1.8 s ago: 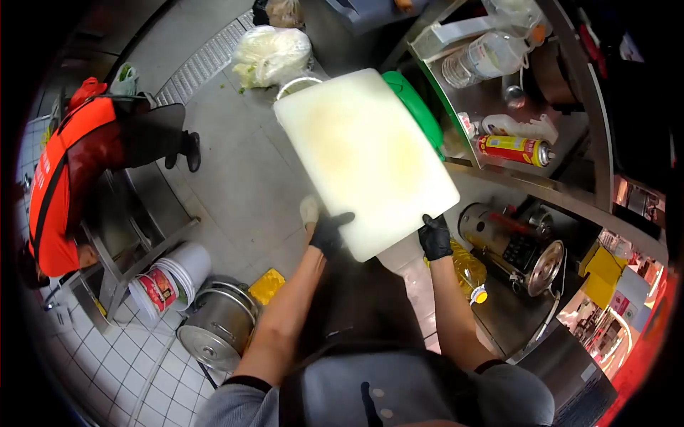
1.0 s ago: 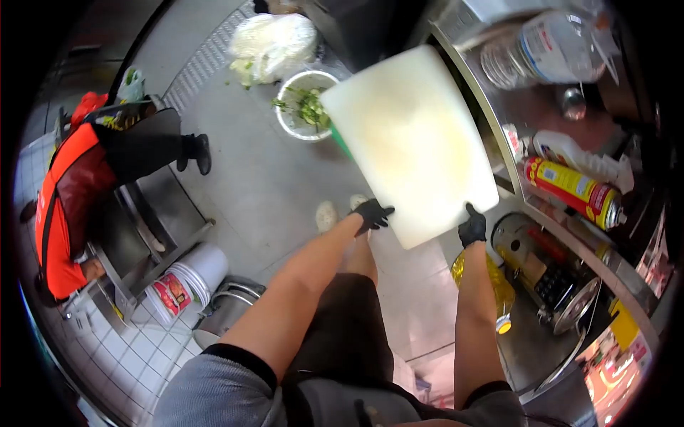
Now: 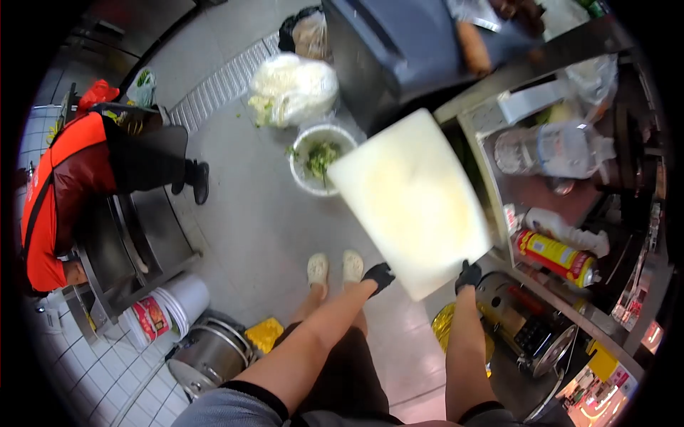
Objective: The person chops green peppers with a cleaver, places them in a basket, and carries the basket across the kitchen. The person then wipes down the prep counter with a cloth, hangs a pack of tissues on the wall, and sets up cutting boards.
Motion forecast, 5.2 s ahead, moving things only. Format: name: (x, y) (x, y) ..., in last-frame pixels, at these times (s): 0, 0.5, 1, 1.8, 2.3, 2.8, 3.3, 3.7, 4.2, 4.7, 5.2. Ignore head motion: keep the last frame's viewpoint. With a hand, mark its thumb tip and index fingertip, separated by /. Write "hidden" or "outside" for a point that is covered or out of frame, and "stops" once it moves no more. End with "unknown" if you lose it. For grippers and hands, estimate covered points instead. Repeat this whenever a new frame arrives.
clear plastic bag of cabbages: (293, 90) (293, 90) (293, 90) (294, 86) (282, 74) (220, 100) (253, 252) (400, 382) (395, 368) (346, 297) (345, 296)
left hand: (394, 276)/(391, 270) (220, 268)/(223, 264) (199, 165)/(202, 166) (287, 94)/(282, 99) (261, 63)/(262, 67) (188, 76)/(191, 76) (166, 191)/(171, 210) (354, 404)/(355, 401) (356, 398)/(360, 386) (314, 304)/(314, 305) (311, 313)/(312, 309)
right hand: (466, 262)/(470, 259) (434, 312)/(437, 303) (293, 177)/(294, 166) (256, 179)/(269, 172) (273, 194)/(281, 191) (340, 303)/(346, 295) (401, 401)/(403, 398) (419, 405)/(422, 399) (433, 375)/(434, 371) (449, 293)/(453, 284) (421, 273)/(433, 253)

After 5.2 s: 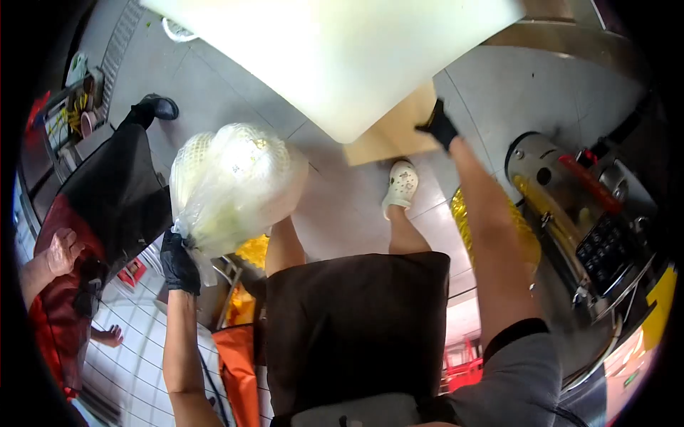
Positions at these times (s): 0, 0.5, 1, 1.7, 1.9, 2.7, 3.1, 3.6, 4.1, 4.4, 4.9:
clear plastic bag of cabbages: (235, 188) (223, 254) (404, 247) (249, 252) (249, 252) hidden hidden hidden hidden hidden hidden
tan cardboard box: (393, 130) (294, 148) stops
left hand: (176, 230)/(184, 221) (227, 321)/(222, 305) (429, 231)/(421, 225) (229, 266)/(232, 250) (162, 342)/(162, 338) unknown
right hand: (410, 128)/(428, 94) (433, 214)/(434, 203) (511, 354)/(511, 342) (522, 370)/(522, 356) (411, 397)/(410, 373) (77, 233)/(98, 226) unknown

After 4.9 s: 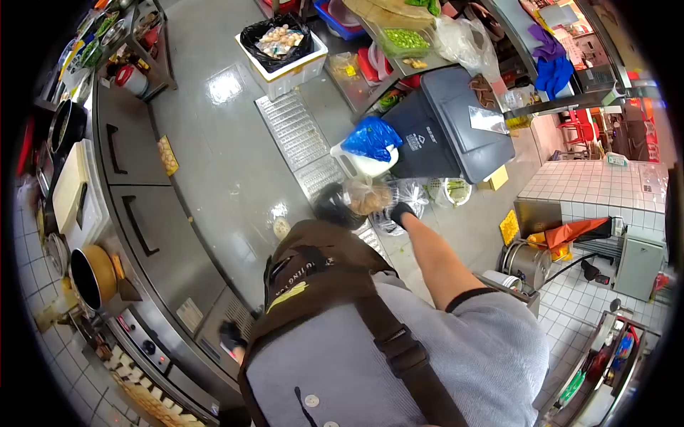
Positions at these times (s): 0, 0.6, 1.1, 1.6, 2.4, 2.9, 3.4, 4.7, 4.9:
blue plastic basket: (339, 18) (339, 18) (339, 18) (339, 18) (339, 18) (339, 18) (339, 18) (270, 29) (267, 27)
left hand: (220, 320)/(222, 318) (201, 184)/(200, 181) (198, 167)/(199, 169) (185, 91)/(186, 91) (216, 80)/(215, 81) (221, 73)/(222, 75) (289, 21)/(289, 24) (251, 38)/(247, 37) (246, 35)/(242, 35)
right hand: (384, 212)/(387, 211) (364, 172)/(367, 170) (310, 75)/(312, 76) (311, 44)/(314, 45) (355, 39)/(357, 39) (356, 25)/(360, 26) (358, 32)/(361, 34) (348, 21)/(350, 25) (313, 16)/(317, 12)

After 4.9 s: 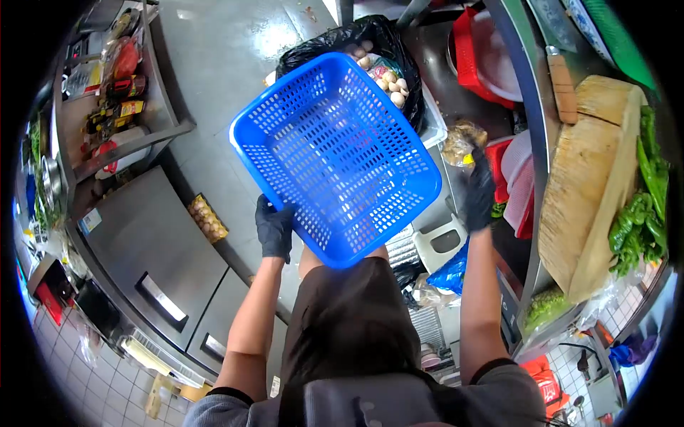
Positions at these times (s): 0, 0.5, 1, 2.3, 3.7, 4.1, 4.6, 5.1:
blue plastic basket: (337, 158) (370, 173) (288, 75) (433, 417) (557, 374) stops
left hand: (292, 203)/(282, 194) (174, 276)/(179, 262) (185, 320)/(190, 316) (401, 417)/(417, 405) (544, 398)/(557, 392) (481, 402)/(487, 397) (463, 386)/(465, 379) (468, 383)/(470, 377)
right hand: (457, 165)/(466, 143) (425, 236)/(417, 229) (435, 79)/(418, 93) outside (358, 408)/(357, 407) (363, 411)/(366, 410) (362, 400)/(359, 399) (396, 413)/(395, 411)

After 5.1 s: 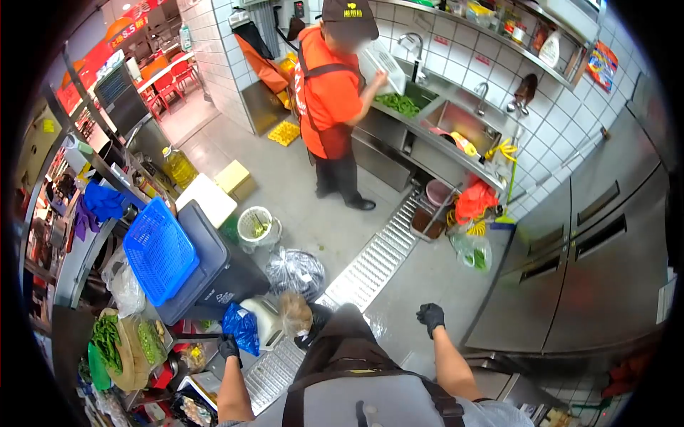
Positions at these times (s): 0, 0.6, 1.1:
left hand: (231, 332)/(228, 334) (285, 286)/(272, 284) (302, 326)/(286, 320)
right hand: (421, 306)/(420, 308) (437, 269)/(438, 271) (468, 277)/(468, 275)

